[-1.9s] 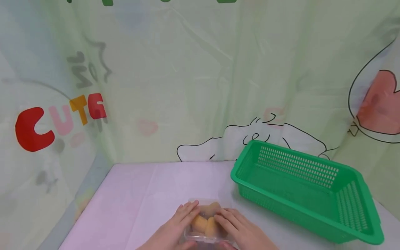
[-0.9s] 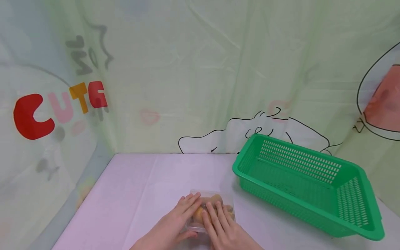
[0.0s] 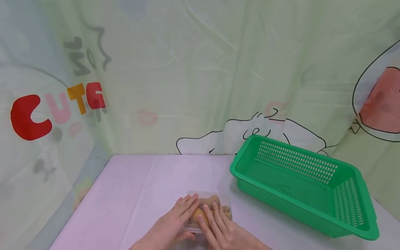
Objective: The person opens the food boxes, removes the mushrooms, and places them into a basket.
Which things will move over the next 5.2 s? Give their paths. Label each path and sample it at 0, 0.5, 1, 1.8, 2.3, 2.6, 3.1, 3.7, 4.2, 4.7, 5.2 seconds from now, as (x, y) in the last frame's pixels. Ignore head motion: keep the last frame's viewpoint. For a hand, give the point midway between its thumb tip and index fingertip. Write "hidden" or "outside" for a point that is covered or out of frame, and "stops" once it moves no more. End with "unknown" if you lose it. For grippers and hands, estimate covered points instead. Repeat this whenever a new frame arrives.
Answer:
left hand: (206, 218) (206, 219) (206, 218) (200, 205) (202, 207) stops
right hand: (209, 231) (209, 231) (214, 222) (224, 173) (224, 180) (223, 183) (224, 191) (220, 218) stops

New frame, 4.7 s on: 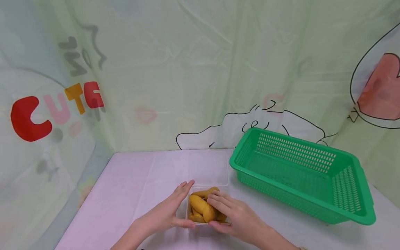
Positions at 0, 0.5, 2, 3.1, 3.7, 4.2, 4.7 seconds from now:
yellow mushroom with oval cap: (204, 208) (204, 207) (231, 167) (256, 157) (257, 160) (257, 163) (269, 176)
right hand: (216, 211) (217, 210) (246, 171) (268, 160) (270, 162) stops

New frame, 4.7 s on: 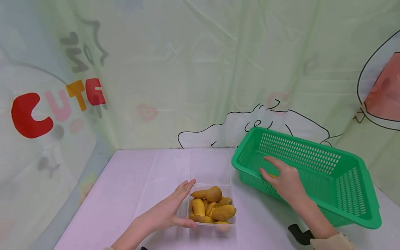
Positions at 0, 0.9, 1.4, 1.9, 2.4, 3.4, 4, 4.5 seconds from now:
right hand: (271, 164) (258, 166) (241, 183) (233, 193) (228, 193) (223, 194) stops

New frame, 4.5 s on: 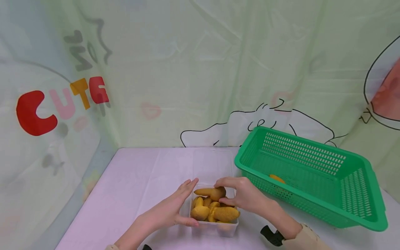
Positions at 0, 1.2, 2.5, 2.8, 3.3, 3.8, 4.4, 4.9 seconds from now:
brownish mushroom with tapered stem: (212, 193) (229, 182) (264, 161) (265, 163) (259, 169) stops
right hand: (226, 195) (245, 184) (277, 164) (277, 165) (277, 165) (277, 164) (269, 166) (254, 180)

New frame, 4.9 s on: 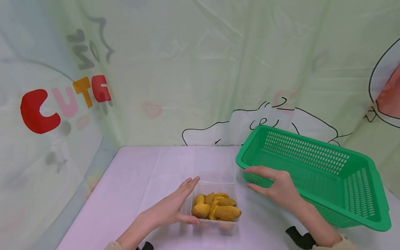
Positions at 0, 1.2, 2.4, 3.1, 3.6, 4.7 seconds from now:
yellow mushroom with long thick stem: (226, 212) (225, 212) (224, 209) (226, 201) (236, 180) hidden
right hand: (255, 179) (235, 212) (238, 208) (242, 198) (256, 180) (280, 160)

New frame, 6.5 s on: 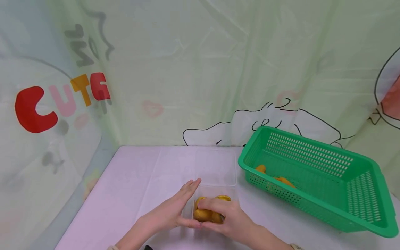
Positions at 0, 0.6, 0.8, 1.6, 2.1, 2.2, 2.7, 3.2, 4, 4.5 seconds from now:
stubby yellow mushroom: (202, 212) (202, 212) (202, 212) (208, 203) (223, 189) (228, 184) (255, 163) (264, 161) (269, 173) (269, 173)
right hand: (208, 217) (208, 215) (210, 217) (217, 208) (233, 193) (238, 188) (266, 165) (274, 161) (276, 161) (272, 164)

